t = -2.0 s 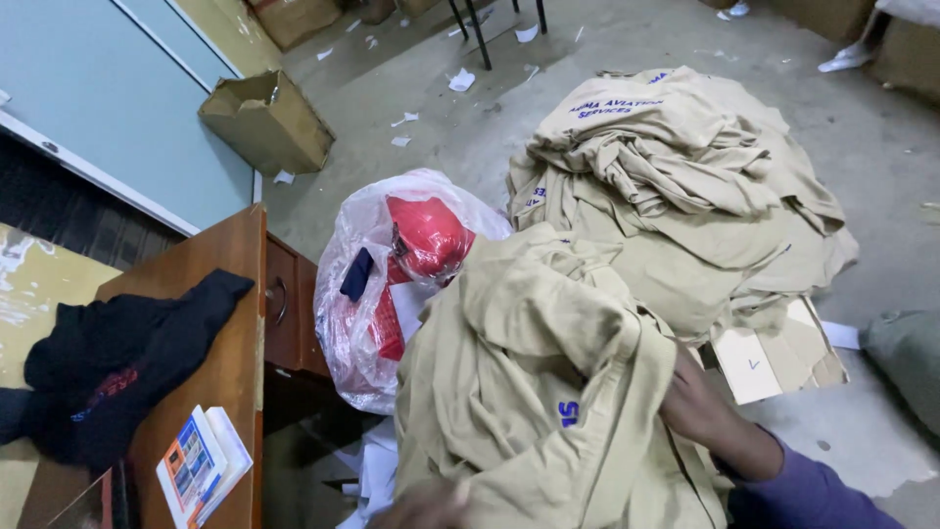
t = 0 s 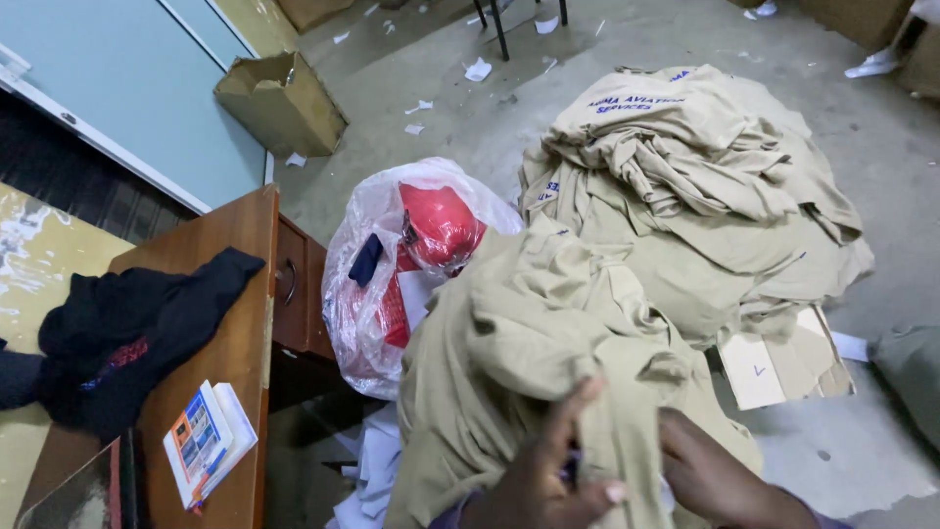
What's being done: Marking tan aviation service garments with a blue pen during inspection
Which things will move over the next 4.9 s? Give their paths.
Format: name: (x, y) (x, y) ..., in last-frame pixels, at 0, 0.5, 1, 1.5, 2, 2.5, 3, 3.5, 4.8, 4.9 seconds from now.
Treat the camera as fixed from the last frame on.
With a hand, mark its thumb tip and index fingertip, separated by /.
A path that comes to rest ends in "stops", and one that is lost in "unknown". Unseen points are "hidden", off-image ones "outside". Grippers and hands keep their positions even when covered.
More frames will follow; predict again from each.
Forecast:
tan garment with blue lettering: (566, 375) (537, 346) (566, 379) (572, 376) (523, 376) (532, 392) (527, 382) (531, 393) (535, 372) (534, 376)
small purple-blue pen-like thread snips: (570, 467) (555, 473) (543, 478) (498, 415) (443, 441) (507, 474) (585, 513) (504, 506) (537, 431) (538, 432)
left hand: (617, 487)/(595, 384) (681, 511)/(661, 445) (559, 478)/(567, 429) (552, 436)/(495, 372) (450, 431)/(438, 443) outside/(649, 517) (579, 507)/(570, 452) (522, 519)/(525, 449) (538, 442)/(531, 418) (537, 439)/(534, 419)

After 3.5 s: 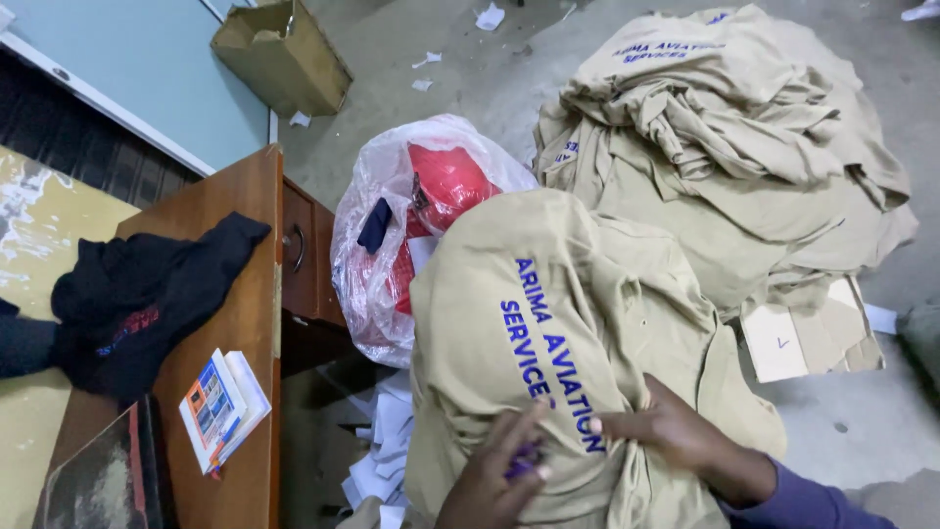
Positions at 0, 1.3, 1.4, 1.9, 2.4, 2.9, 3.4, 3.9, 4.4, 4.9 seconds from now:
tan garment with blue lettering: (555, 350) (558, 328) (557, 332) (557, 336) (564, 340) (565, 339) (565, 342) (558, 331) stops
small purple-blue pen-like thread snips: (524, 460) (561, 389) (562, 389) (541, 421) (545, 395) (548, 392) (546, 390) (559, 394) (552, 366) (558, 366)
left hand: (543, 473)/(547, 406) (561, 399)/(556, 376) (560, 396)/(559, 377) (541, 416)/(527, 385) (541, 402)/(538, 376) (544, 402)/(543, 378) (541, 395)/(540, 376) (559, 398)/(556, 368) (550, 373)/(548, 345) (557, 374)/(552, 348)
right hand: (580, 422)/(558, 387) (606, 388)/(578, 380) (606, 389)/(579, 379) (629, 390)/(586, 389) (648, 392)/(605, 393) (652, 395)/(608, 396) (650, 397)/(606, 398) (623, 364)/(570, 360) (585, 376)/(570, 344) (583, 374)/(568, 339)

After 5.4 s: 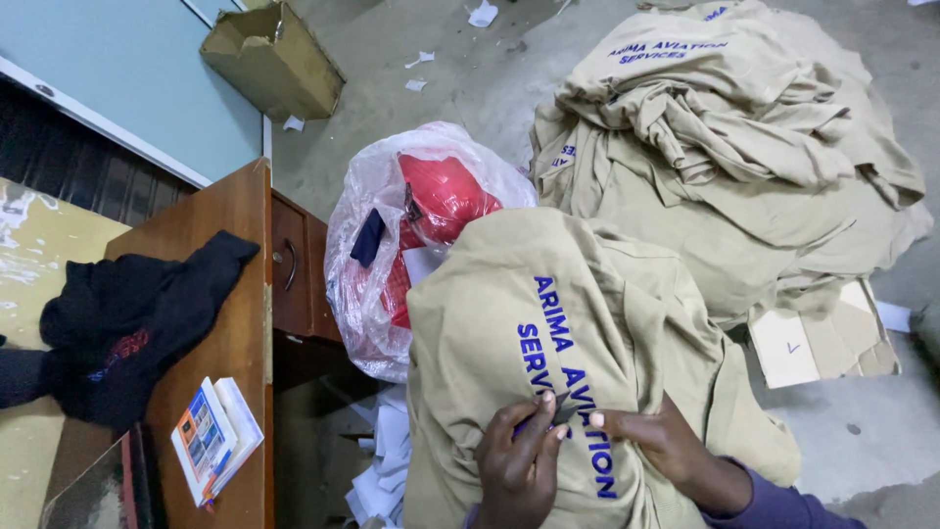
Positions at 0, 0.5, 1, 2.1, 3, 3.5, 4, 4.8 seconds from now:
small purple-blue pen-like thread snips: (560, 413) (562, 408) (555, 407) (570, 406) (559, 394) (567, 395) (567, 396) (566, 388)
left hand: (558, 421)/(549, 394) (559, 417)/(552, 392) (551, 412)/(544, 390) (559, 411)/(562, 385) (553, 404)/(551, 376) (560, 400)/(557, 374) (558, 404)/(558, 378) (554, 396)/(559, 375)
right hand: (584, 417)/(571, 381) (586, 415)/(575, 370) (587, 420)/(572, 386) (600, 446)/(579, 381) stops

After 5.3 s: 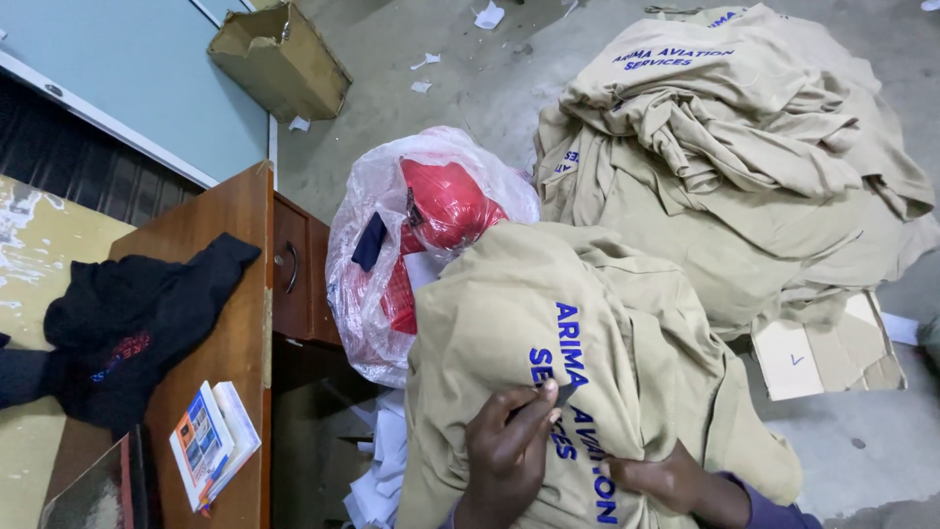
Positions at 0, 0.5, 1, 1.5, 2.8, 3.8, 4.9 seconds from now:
small purple-blue pen-like thread snips: (561, 395) (587, 422) (559, 427) (599, 453) (565, 428) (559, 420) (561, 420)
left hand: (549, 405)/(550, 383) (578, 432)/(578, 401) (575, 432)/(559, 387) (594, 468)/(591, 433) (554, 436)/(555, 410) (543, 430)/(548, 405) (549, 429)/(554, 405)
right hand: (603, 468)/(586, 410) (616, 325)/(564, 332) (584, 430)/(565, 391) (605, 387)/(581, 397) (587, 404)/(572, 373) (587, 415)/(576, 391) (596, 431)/(585, 398)

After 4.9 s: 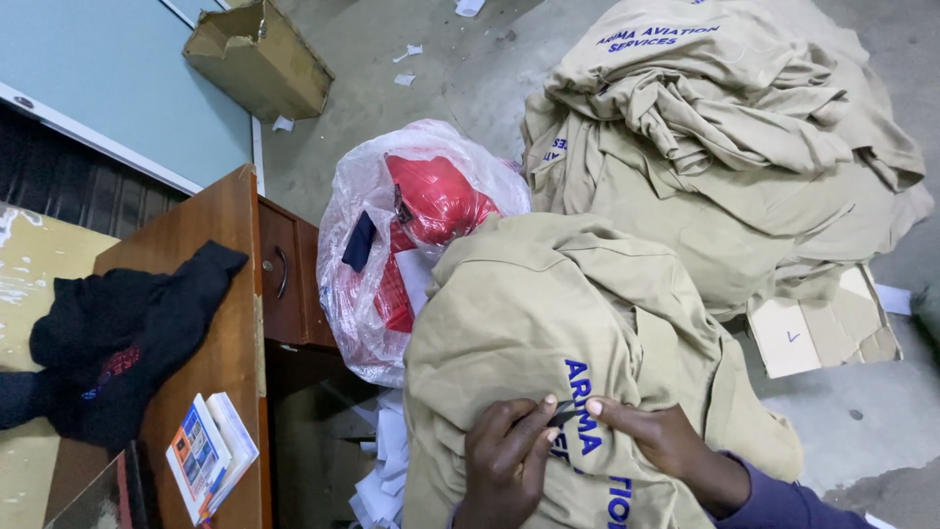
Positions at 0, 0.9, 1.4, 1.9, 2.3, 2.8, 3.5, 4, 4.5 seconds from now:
tan garment with blue lettering: (570, 385) (571, 383) (573, 385) (573, 385) (571, 382) (573, 392) (568, 371) (559, 385) (560, 403)
left hand: (548, 426)/(551, 402) (547, 418)/(550, 396) (549, 414)/(550, 386) (549, 414)/(551, 387) (543, 415)/(541, 382) (553, 446)/(567, 424) (555, 402)/(561, 355) (483, 396)/(463, 350) (551, 509)/(600, 477)
right hand: (596, 424)/(584, 391) (592, 415)/(578, 396) (590, 413)/(577, 388) (590, 410)/(579, 386) (606, 414)/(589, 392) (617, 419)/(594, 401) (606, 399)/(576, 380) (599, 420)/(585, 368) (570, 411)/(559, 392)

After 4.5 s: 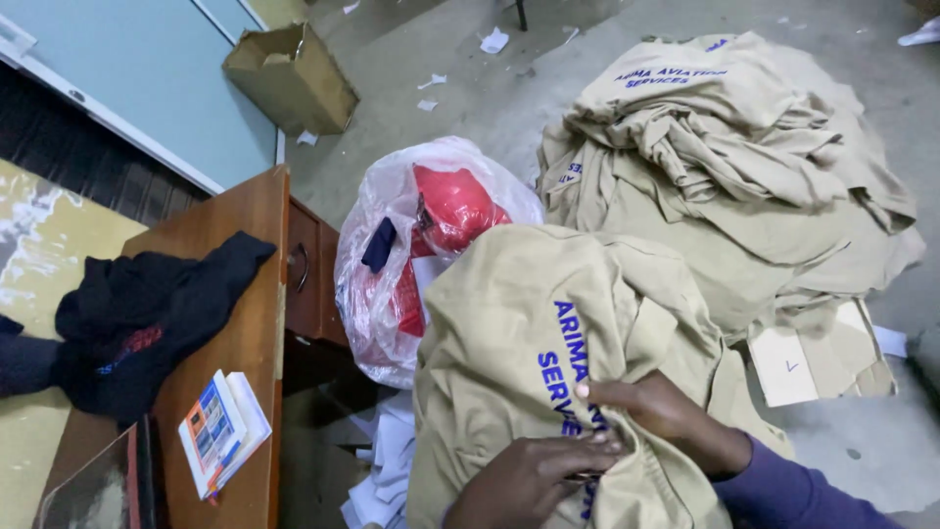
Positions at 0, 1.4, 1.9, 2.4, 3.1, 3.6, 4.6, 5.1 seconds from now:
tan garment with blue lettering: (573, 375) (589, 343) (590, 340) (589, 343) (590, 342) (591, 344) (591, 352) (592, 354)
left hand: (561, 467)/(608, 439) (569, 370)/(570, 346) (568, 368)/(571, 344) (568, 369)/(573, 349) (569, 369)/(575, 346) (574, 368)/(574, 345) (559, 356)/(562, 335) (561, 354)/(563, 337)
right hand: (581, 384)/(571, 369) (608, 351)/(581, 339) (609, 350)/(583, 342) (608, 353)/(580, 344) (608, 353)/(580, 340) (607, 352)/(583, 334) (616, 381)/(587, 380) (616, 384)/(595, 383)

